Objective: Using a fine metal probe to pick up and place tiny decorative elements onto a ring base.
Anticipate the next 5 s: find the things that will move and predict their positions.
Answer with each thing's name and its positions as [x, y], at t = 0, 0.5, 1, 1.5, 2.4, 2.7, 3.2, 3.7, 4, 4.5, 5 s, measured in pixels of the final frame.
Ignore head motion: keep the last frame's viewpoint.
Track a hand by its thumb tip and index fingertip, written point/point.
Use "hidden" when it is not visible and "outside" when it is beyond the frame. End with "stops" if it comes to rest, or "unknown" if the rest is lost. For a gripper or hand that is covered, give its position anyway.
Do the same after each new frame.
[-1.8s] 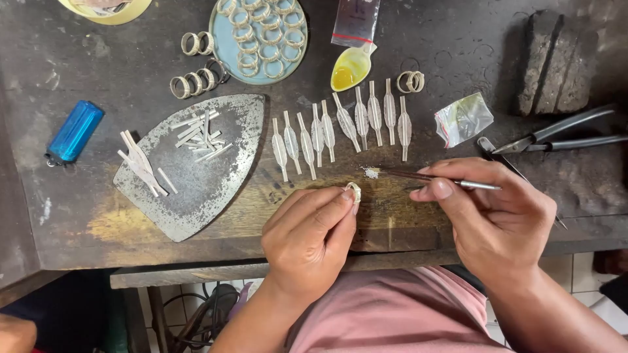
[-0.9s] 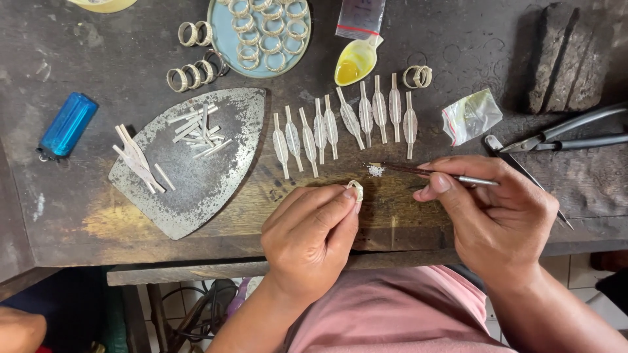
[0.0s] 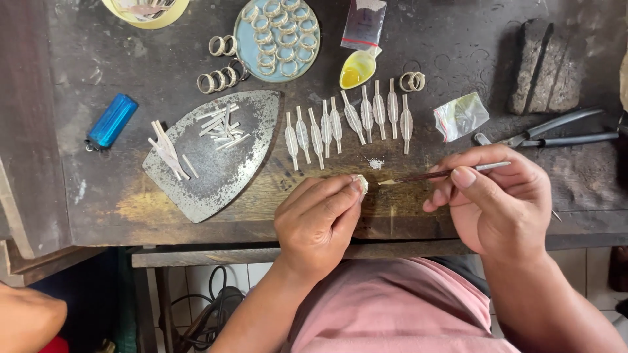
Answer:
thin brush-like probe with dark red and silver handle: [444, 174] [432, 180] [433, 179] stops
right hand: [458, 175]/[452, 169] [441, 180]/[436, 171] [441, 182]/[439, 170] [439, 180]/[437, 171] [449, 182]/[440, 173] [448, 180]/[440, 174] [445, 183]/[442, 173] stops

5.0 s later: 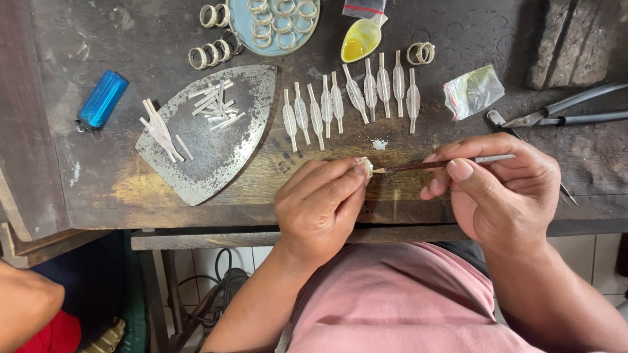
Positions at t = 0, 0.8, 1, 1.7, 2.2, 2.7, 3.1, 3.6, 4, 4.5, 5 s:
silver filigree ring: [366, 167] [366, 167] [366, 167] [365, 168] [367, 173] [356, 180] [356, 181] [356, 181] [356, 181] [356, 180] [359, 176]
thin brush-like probe with dark red and silver handle: [444, 164] [443, 162] [444, 163] [443, 165] [458, 167] [432, 170] [430, 171] [431, 170] [429, 172] [434, 172] [429, 171]
left hand: [366, 169]/[363, 173] [365, 169]/[365, 173] [367, 169]/[366, 173] [364, 169]/[363, 176] [359, 174]/[364, 171] [347, 182]/[351, 177] [346, 181]/[353, 177] [346, 180]/[353, 178] [346, 181]/[353, 177] [346, 181]/[353, 177] [346, 174]/[355, 172]
right hand: [452, 164]/[451, 156] [451, 163]/[450, 155] [452, 163]/[450, 155] [451, 165]/[450, 157] [475, 165]/[467, 161] [452, 170]/[439, 163] [447, 171]/[435, 167] [446, 171]/[435, 167] [445, 171]/[435, 166] [451, 172]/[441, 168] [443, 171]/[439, 166]

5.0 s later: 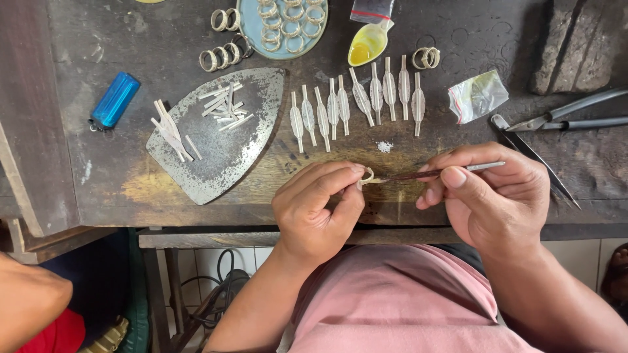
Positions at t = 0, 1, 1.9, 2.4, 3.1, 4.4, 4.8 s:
silver filigree ring: [365, 176] [360, 169] [376, 149] [374, 149] [368, 158] [385, 168] [382, 168]
thin brush-like probe with dark red and silver handle: [434, 173] [488, 112] [423, 11] [424, 6] [467, 23] [456, 166] [465, 164]
left hand: [352, 175]/[361, 172] [354, 170]/[358, 161] [367, 149]/[372, 139] [371, 146]/[374, 139] [366, 165]/[366, 154] [381, 176]/[383, 174] [380, 176]/[383, 172]
right hand: [448, 173]/[444, 167] [503, 108]/[496, 104] [422, 10]/[424, 9] [424, 4]/[425, 7] [473, 14]/[475, 7] [468, 171]/[463, 158] [478, 167]/[472, 156]

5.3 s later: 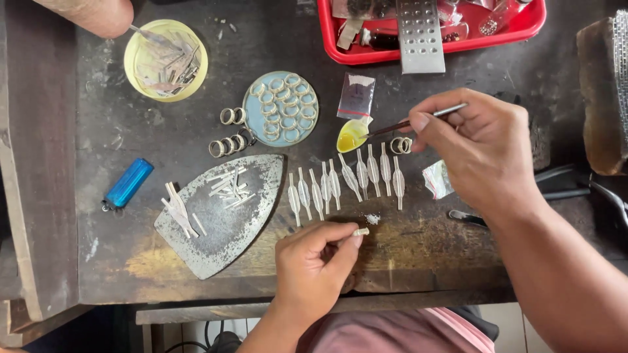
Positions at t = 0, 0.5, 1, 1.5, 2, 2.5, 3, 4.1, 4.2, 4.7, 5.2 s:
thin brush-like probe with dark red and silver handle: [412, 121] [395, 118] [396, 118] [444, 161] [436, 241] [431, 242] [428, 245] [433, 246] [431, 246] [433, 247] [457, 238]
right hand: [415, 118]/[410, 118] [395, 114]/[393, 115] [397, 114]/[395, 115] [445, 160]/[442, 157] [446, 245]/[444, 235] [439, 244]/[436, 237] [435, 247]/[432, 242] [437, 249]/[437, 242] [437, 249]/[435, 241] [436, 248]/[435, 241] [469, 243]/[464, 229]

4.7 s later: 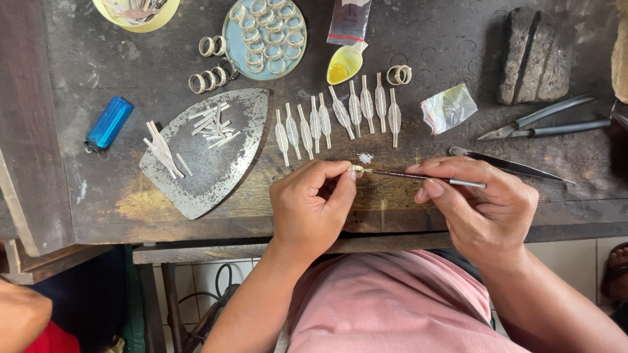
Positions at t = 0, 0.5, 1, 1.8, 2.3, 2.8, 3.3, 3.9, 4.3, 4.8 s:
thin brush-like probe with dark red and silver handle: [424, 177] [450, 168] [420, 157] [441, 159] [421, 169] stops
left hand: [348, 169]/[351, 171] [346, 171]/[351, 165] [352, 171]/[355, 158] [351, 173]/[357, 167] [351, 175]/[356, 172] stops
right hand: [427, 179]/[427, 172] [463, 171]/[459, 159] [426, 157]/[422, 150] [453, 155]/[446, 151] [430, 164]/[421, 161] [431, 166]/[423, 159] [431, 169]/[426, 160] stops

